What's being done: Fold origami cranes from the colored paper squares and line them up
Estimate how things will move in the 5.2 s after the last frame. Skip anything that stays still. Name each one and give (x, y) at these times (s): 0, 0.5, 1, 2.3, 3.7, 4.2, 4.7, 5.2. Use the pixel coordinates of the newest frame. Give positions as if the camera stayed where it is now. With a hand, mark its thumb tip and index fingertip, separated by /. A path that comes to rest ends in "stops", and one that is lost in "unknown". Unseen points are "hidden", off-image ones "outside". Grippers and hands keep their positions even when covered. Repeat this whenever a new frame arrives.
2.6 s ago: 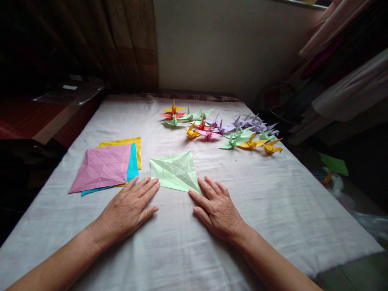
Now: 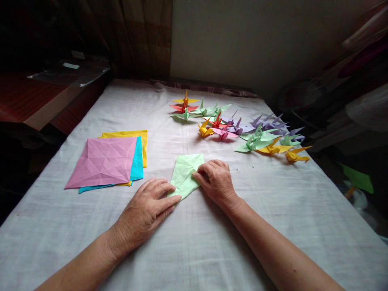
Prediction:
light green paper square: (186, 175) (186, 172) (186, 172) (187, 170) (186, 170) (179, 180) (186, 174) (184, 174)
left hand: (171, 203)/(181, 199) (172, 205)/(184, 197) (178, 210)/(185, 197) (171, 222)/(180, 202) (161, 231)/(169, 215) (161, 232)/(169, 214) (162, 231)/(170, 213) (156, 233)/(166, 218)
right hand: (193, 172)/(199, 176) (195, 170)/(199, 175) (195, 173)/(199, 173) (184, 199)/(183, 176) (167, 193)/(164, 174) (171, 174)/(171, 158) (176, 225)/(170, 199) (197, 195)/(198, 174)

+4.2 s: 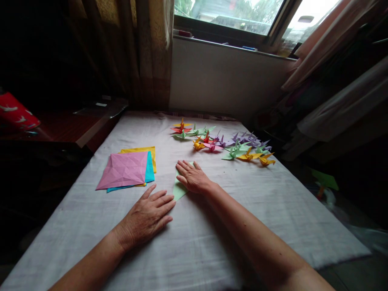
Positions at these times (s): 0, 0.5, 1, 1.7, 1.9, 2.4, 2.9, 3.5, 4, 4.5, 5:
light green paper square: (182, 183) (187, 176) (185, 178) (185, 178) (188, 180) (184, 181) (181, 184) (182, 179) (184, 185) stops
left hand: (172, 217)/(177, 206) (173, 216)/(177, 205) (168, 217)/(174, 208) (171, 169)/(185, 162) (173, 171)/(178, 170) (170, 196)/(176, 198) (177, 214)/(178, 211) (176, 199)/(177, 204) (170, 205)/(172, 204) (171, 202)/(167, 207) (170, 201)/(166, 205)
right hand: (176, 177)/(175, 166) (183, 212)/(176, 195) (196, 193)/(196, 178) (200, 192)/(199, 174) (202, 190)/(201, 172) (196, 185)/(195, 174) (200, 172)/(198, 171) (205, 188)/(198, 188) (203, 198)/(199, 200) (198, 184)/(200, 187) (197, 184)/(199, 187)

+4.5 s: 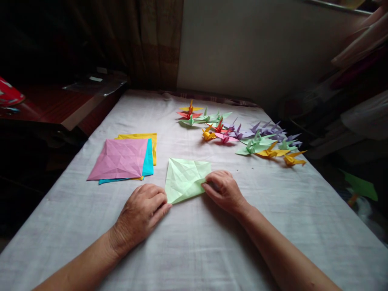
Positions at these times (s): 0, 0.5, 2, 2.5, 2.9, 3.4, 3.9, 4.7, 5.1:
light green paper square: (186, 179) (186, 178) (186, 176) (187, 176) (186, 176) (185, 175) (185, 179) (181, 172) (184, 180)
left hand: (169, 204)/(165, 207) (169, 201)/(165, 205) (178, 220)/(184, 202) (179, 220)/(184, 202) (169, 220)/(175, 205) (159, 220)/(165, 212) (166, 174)/(175, 163) (173, 169)/(171, 153) (176, 206)/(178, 177)
right hand: (205, 183)/(206, 187) (203, 182)/(205, 185) (201, 181)/(201, 184) (188, 191)/(201, 183) (208, 182)/(211, 180) (209, 182)/(209, 180) (214, 191)/(209, 189) (191, 203)/(193, 184) (203, 200)/(198, 195)

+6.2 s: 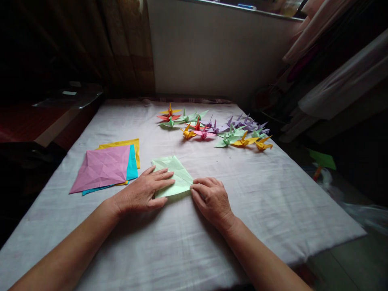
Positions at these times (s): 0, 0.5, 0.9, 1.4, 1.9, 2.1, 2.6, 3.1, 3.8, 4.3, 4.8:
left hand: (165, 199)/(176, 185) (168, 185)/(173, 185) (169, 176)/(171, 163) (181, 198)/(186, 184) (180, 200)/(185, 185) (180, 199)/(184, 185) (181, 200)/(182, 181) (182, 201)/(182, 180) (182, 203)/(182, 179) (181, 203)/(185, 184) (182, 202)/(185, 184)
right hand: (193, 189)/(190, 190) (195, 188)/(193, 187) (196, 187)/(196, 189) (196, 187)/(194, 186) (197, 187)/(193, 185) (197, 187)/(193, 185) (196, 188)/(192, 185) (195, 187)/(191, 185) (195, 188)/(191, 185) (195, 187)/(195, 188) (189, 192)/(186, 176)

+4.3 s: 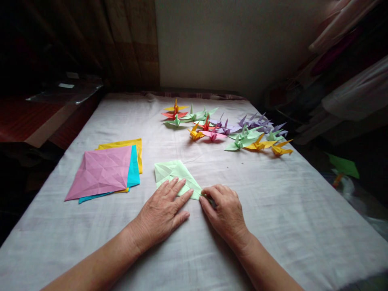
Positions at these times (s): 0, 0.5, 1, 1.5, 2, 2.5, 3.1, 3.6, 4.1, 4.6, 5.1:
light green paper square: (176, 178) (175, 178) (175, 177) (174, 179) (174, 176) (173, 177) (177, 176) (175, 177) (171, 188) (178, 183) (188, 178)
left hand: (187, 214)/(192, 192) (188, 212)/(191, 192) (186, 213)/(191, 191) (154, 212)/(158, 190) (199, 202)/(198, 182) (197, 188)/(194, 173) (168, 175)/(169, 163) (162, 191)/(163, 190) (165, 216)/(171, 218) (171, 222)/(172, 218) (169, 210)/(177, 209)
right hand: (203, 196)/(202, 197) (196, 201)/(193, 183) (202, 224)/(196, 197) (201, 223)/(195, 197) (199, 224)/(195, 196) (198, 224)/(195, 195) (198, 223)/(194, 195) (198, 187)/(197, 179) (192, 175)/(192, 177) (199, 168)/(196, 167) (213, 183)/(206, 180)

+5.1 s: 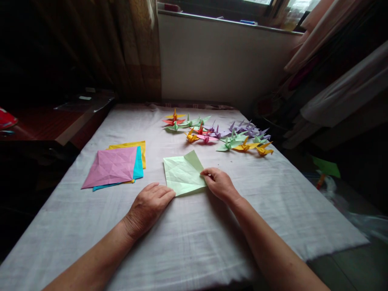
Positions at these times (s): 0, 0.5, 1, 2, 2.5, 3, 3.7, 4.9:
left hand: (168, 196)/(175, 196) (176, 195)/(177, 193) (169, 192)/(169, 194) (182, 201)/(187, 188) (189, 224)/(191, 196) (191, 228)/(192, 199) (191, 229)/(192, 198) (191, 224)/(192, 197)
right hand: (206, 177)/(200, 175) (210, 185)/(204, 181) (202, 180)/(201, 182) (196, 175)/(199, 179) (196, 174)/(199, 178) (196, 174)/(199, 178) (196, 174)/(199, 179) (189, 183)/(196, 176)

